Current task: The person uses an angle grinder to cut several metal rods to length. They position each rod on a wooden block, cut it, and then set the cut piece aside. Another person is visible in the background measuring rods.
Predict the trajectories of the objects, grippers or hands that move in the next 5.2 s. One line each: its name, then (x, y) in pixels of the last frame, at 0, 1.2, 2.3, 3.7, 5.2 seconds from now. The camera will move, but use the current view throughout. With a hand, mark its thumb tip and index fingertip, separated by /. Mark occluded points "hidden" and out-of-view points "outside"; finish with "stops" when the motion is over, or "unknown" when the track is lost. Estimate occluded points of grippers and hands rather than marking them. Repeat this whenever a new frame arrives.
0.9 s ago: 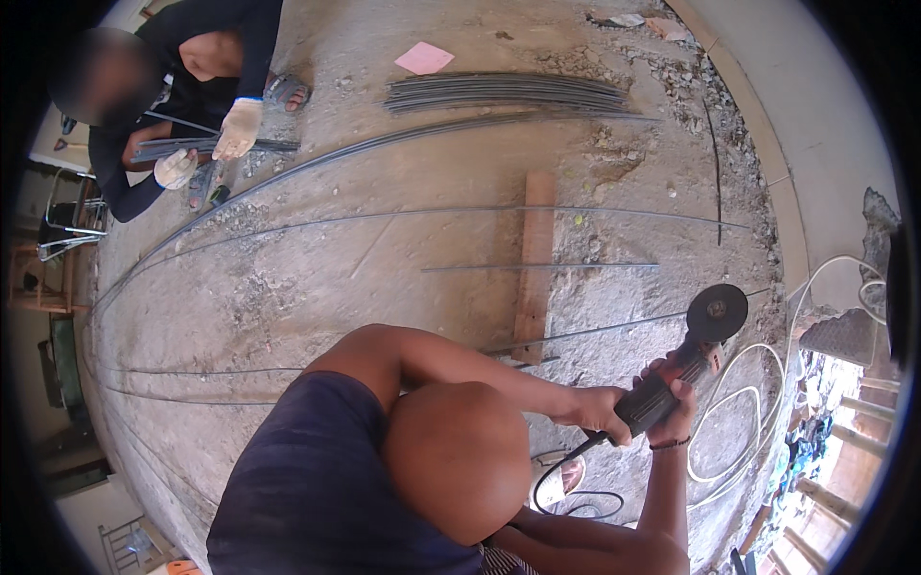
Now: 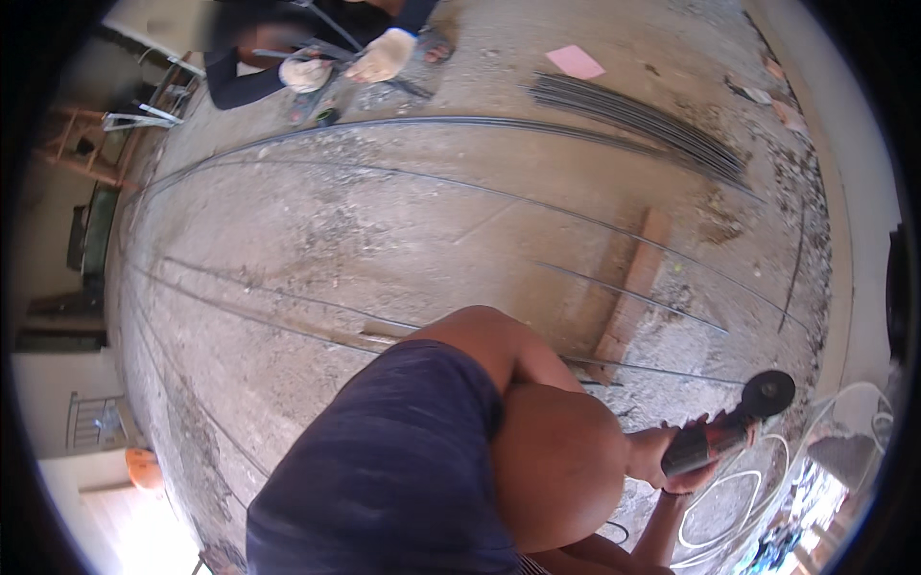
angle grinder: (727, 428) (734, 429) (735, 428) (738, 407) (690, 510)
short metal rod: (636, 295) (636, 295) (636, 295) (636, 295) (576, 139)
left hand: (657, 484)/(680, 444) (669, 486)/(692, 432) (672, 479)/(695, 431) (664, 460)/(676, 421) (580, 132)/(582, 131)
right hand: (724, 450)/(723, 411) (735, 446)/(723, 414) (736, 435)/(716, 419) (720, 409)/(710, 398) (682, 518)/(685, 497)

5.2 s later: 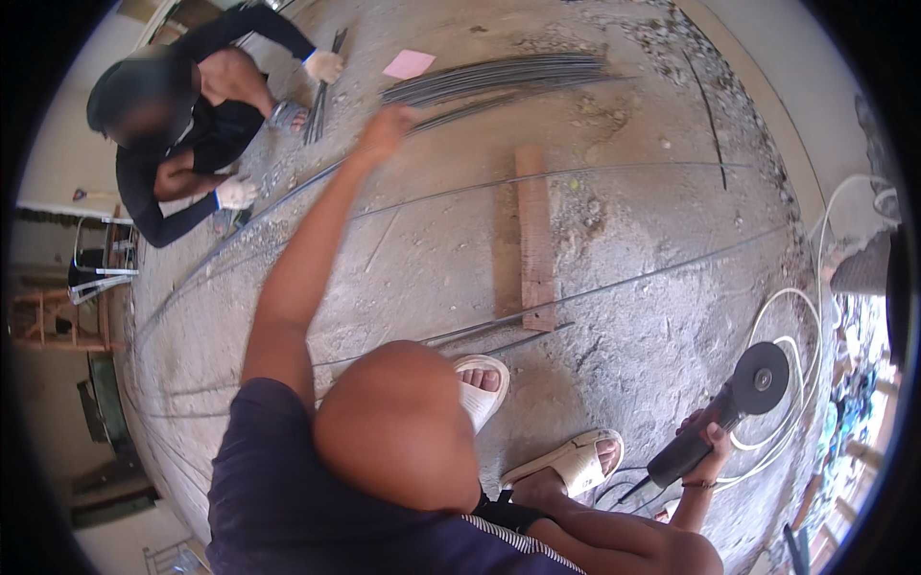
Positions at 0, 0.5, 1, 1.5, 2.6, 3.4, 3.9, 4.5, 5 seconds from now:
angle grinder: (719, 414) (710, 425) (691, 420) (685, 415) (673, 402) (655, 369) (648, 354) (648, 354) (660, 370)
short metal rod: (403, 132) (587, 213) (686, 256) (697, 264) (692, 270) (689, 286) (690, 284) (689, 284) (666, 249)
left hand: (413, 124)/(417, 121) (659, 196)/(646, 190) (716, 245)/(707, 246) (724, 252)/(719, 264) (731, 256)/(726, 267) (729, 278)/(723, 282) (728, 280)/(724, 281) (728, 278)/(725, 276) (719, 257)/(712, 252)
right hand: (712, 427)/(710, 403) (690, 444)/(693, 421) (672, 439)/(684, 417) (668, 432)/(678, 414) (655, 422)/(678, 396) (641, 393)/(661, 372) (634, 380)/(654, 357) (634, 379)/(655, 356) (644, 397)/(666, 371)

